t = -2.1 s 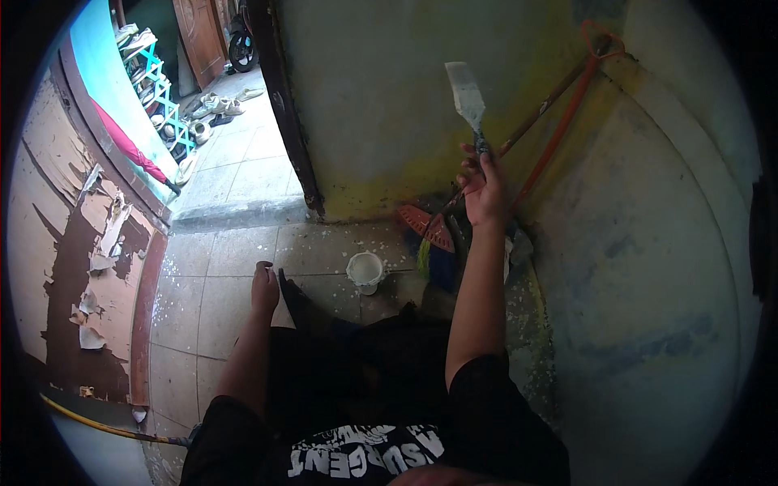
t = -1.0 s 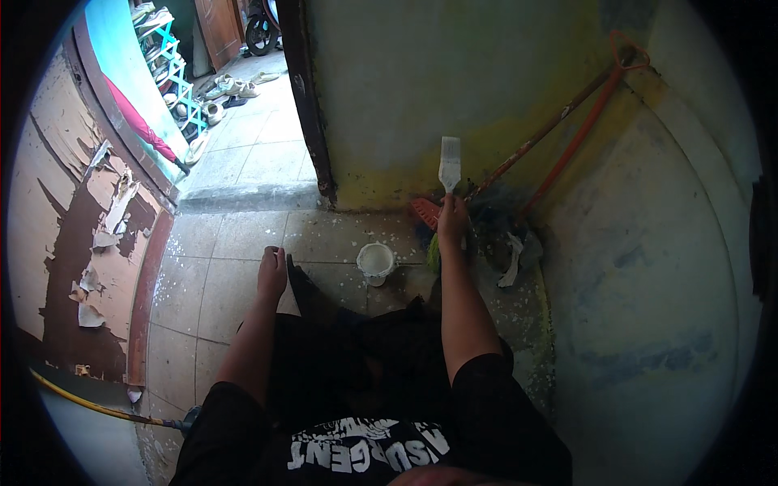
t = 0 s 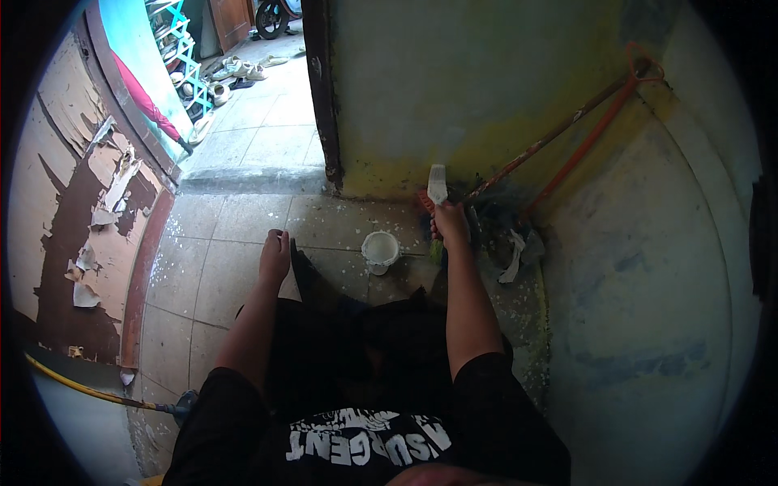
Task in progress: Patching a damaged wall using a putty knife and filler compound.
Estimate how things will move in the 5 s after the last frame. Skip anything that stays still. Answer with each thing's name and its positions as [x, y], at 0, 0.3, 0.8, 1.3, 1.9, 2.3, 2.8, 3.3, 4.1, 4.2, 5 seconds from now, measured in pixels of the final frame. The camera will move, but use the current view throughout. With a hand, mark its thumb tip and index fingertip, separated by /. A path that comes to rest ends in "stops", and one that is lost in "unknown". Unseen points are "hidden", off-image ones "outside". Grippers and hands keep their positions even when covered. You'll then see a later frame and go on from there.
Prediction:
white paint-covered brush with dark handle: [438, 194] [444, 174] [483, 116] [458, 188] [474, 156] [507, 117] [472, 176] [442, 125] [397, 147] [399, 140] [387, 174]
right hand: [439, 200]/[434, 211] [445, 179]/[439, 189] [483, 133]/[472, 140] [461, 193]/[455, 200] [475, 166]/[468, 174] [510, 137]/[496, 139] [475, 181]/[475, 192] [444, 142]/[435, 152] [403, 159]/[404, 168] [403, 149]/[404, 158] [383, 181]/[381, 187]

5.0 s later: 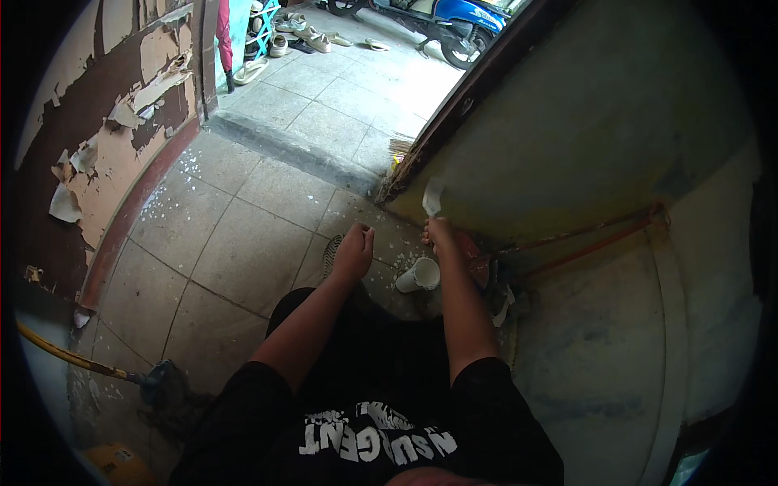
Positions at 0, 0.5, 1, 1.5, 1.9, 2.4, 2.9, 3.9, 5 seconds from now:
white paint-covered brush with dark handle: [432, 208] [487, 162] [445, 192] [468, 171] [473, 181] [478, 203] [515, 179] [518, 237] [506, 244]
left hand: [367, 228]/[362, 229] [364, 229]/[358, 228] [363, 231]/[356, 229] [361, 231]/[354, 229] [357, 228]/[348, 225] [350, 227]/[340, 222] [351, 225]/[342, 220] [334, 225]/[327, 221] [327, 225]/[320, 222]
right hand: [426, 213]/[422, 216] [485, 174]/[478, 180] [437, 197]/[434, 201] [465, 181]/[460, 186] [468, 193]/[465, 197] [480, 213]/[477, 217] [505, 192]/[502, 195] [511, 249]/[507, 246] [505, 253]/[499, 253]

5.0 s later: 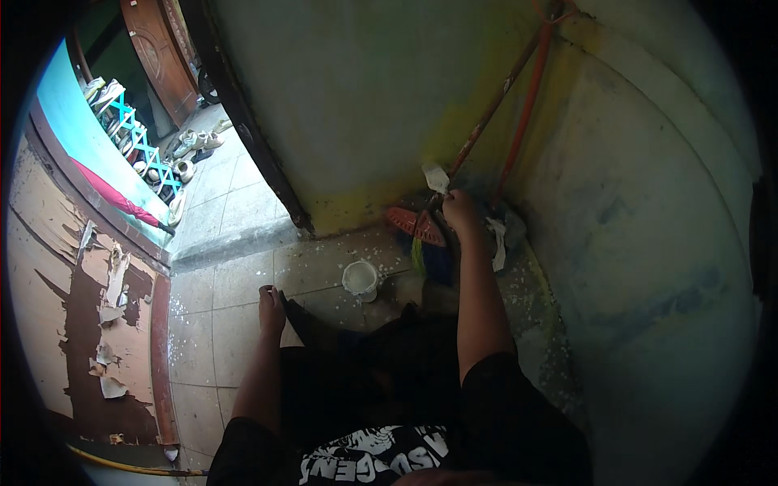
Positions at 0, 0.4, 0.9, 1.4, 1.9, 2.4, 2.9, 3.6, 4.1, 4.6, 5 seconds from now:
white paint-covered brush with dark handle: [439, 183] [435, 172] [452, 128] [366, 201] [358, 231] [361, 225] [366, 224] [356, 273] [363, 273] [356, 261] [357, 259]
right hand: [443, 195]/[441, 197] [438, 182]/[435, 184] [463, 153]/[460, 146] [393, 190]/[397, 186] [364, 198]/[371, 203] [365, 205]/[370, 212] [366, 208]/[370, 207] [354, 273]/[365, 267] [356, 260]/[369, 254] [352, 251]/[363, 244] [354, 248]/[360, 248]

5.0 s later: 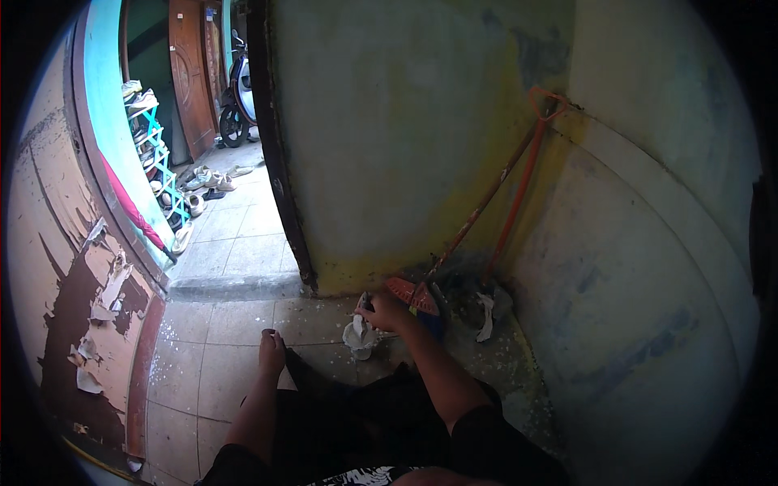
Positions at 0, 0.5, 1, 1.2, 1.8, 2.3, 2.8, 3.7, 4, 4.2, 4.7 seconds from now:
white paint-covered brush with dark handle: [360, 318] [361, 318] [363, 318] [362, 318] [363, 319] [364, 319] [413, 254] [511, 85] [510, 143] [522, 79] [473, 125]
left hand: [276, 330]/[273, 330] [277, 331]/[273, 330] [277, 330]/[273, 330] [277, 330]/[273, 330] [279, 330]/[273, 328] [280, 328]/[273, 325] [281, 326]/[275, 322] [282, 328]/[278, 326] [284, 327]/[279, 325] [285, 327]/[281, 325] [291, 326]/[291, 324]
right hand: [358, 308]/[364, 309] [359, 308]/[365, 308] [360, 306]/[366, 307] [360, 306]/[367, 307] [359, 307]/[369, 305] [361, 302]/[375, 303] [440, 239]/[443, 248] [532, 93]/[535, 96] [535, 118]/[534, 131] [546, 70]/[549, 78] [519, 124]/[513, 130]

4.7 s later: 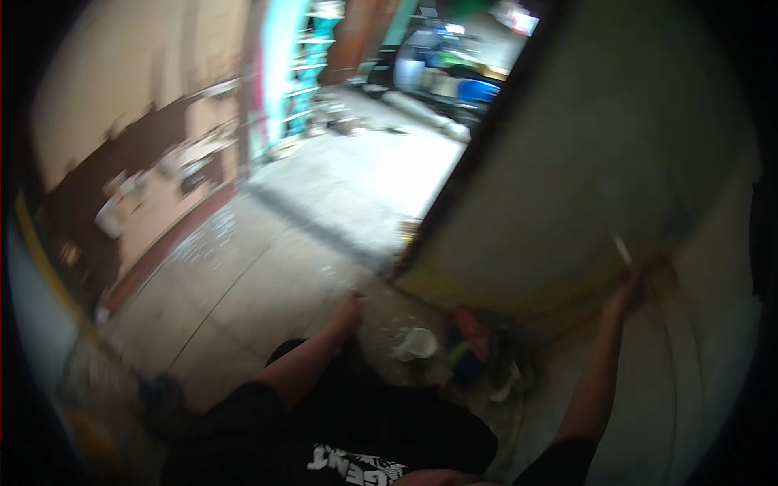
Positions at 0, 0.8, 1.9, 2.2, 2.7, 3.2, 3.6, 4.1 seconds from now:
white paint-covered brush with dark handle: [624, 253] [476, 308] [430, 341] [430, 342] [430, 341] [450, 345] [455, 357] [459, 365]
left hand: [375, 297]/[373, 294] [347, 304]/[351, 297] [361, 312]/[361, 301] [360, 312]/[360, 300] [373, 313]/[370, 302] [400, 308]/[391, 306] [404, 304]/[395, 305] [402, 300]/[396, 304]
right hand: [651, 277]/[645, 277] [492, 320]/[491, 313] [429, 340]/[437, 341] [430, 340]/[438, 341] [432, 336]/[436, 334] [467, 334]/[466, 340] [477, 353]/[474, 355] [481, 373]/[474, 372]

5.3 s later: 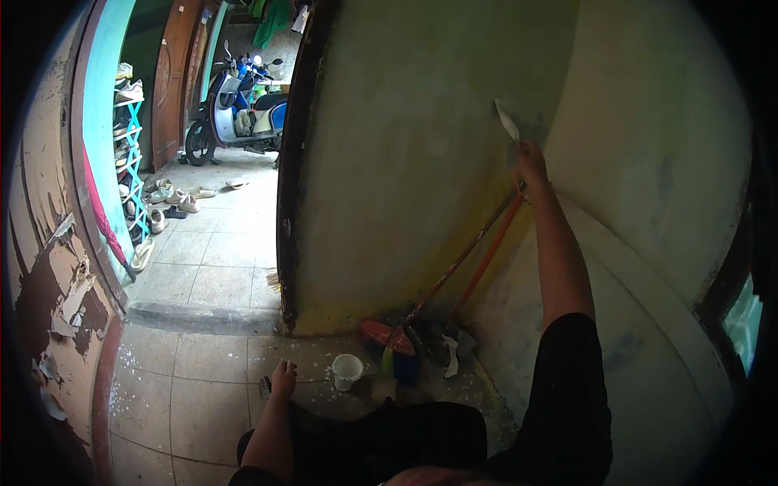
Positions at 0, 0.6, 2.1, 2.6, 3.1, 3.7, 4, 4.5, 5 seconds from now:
white paint-covered brush with dark handle: [512, 129] [466, 243] [452, 244] [392, 315] [381, 324] [379, 331] [369, 332] [369, 357] [354, 362]
left hand: [287, 361]/[291, 365] [287, 363]/[291, 367] [294, 360]/[290, 361] [295, 359]/[291, 362] [301, 364]/[295, 368] [304, 371]/[297, 370] [291, 368]/[287, 370] [298, 368]/[294, 370] [304, 359]/[299, 363]
right hand: [514, 143]/[514, 143] [481, 237]/[481, 239] [471, 258]/[468, 260] [409, 344]/[402, 334] [392, 340]/[392, 330] [390, 349]/[388, 335] [393, 342]/[392, 336] [386, 348]/[383, 346] [348, 360]/[352, 358]

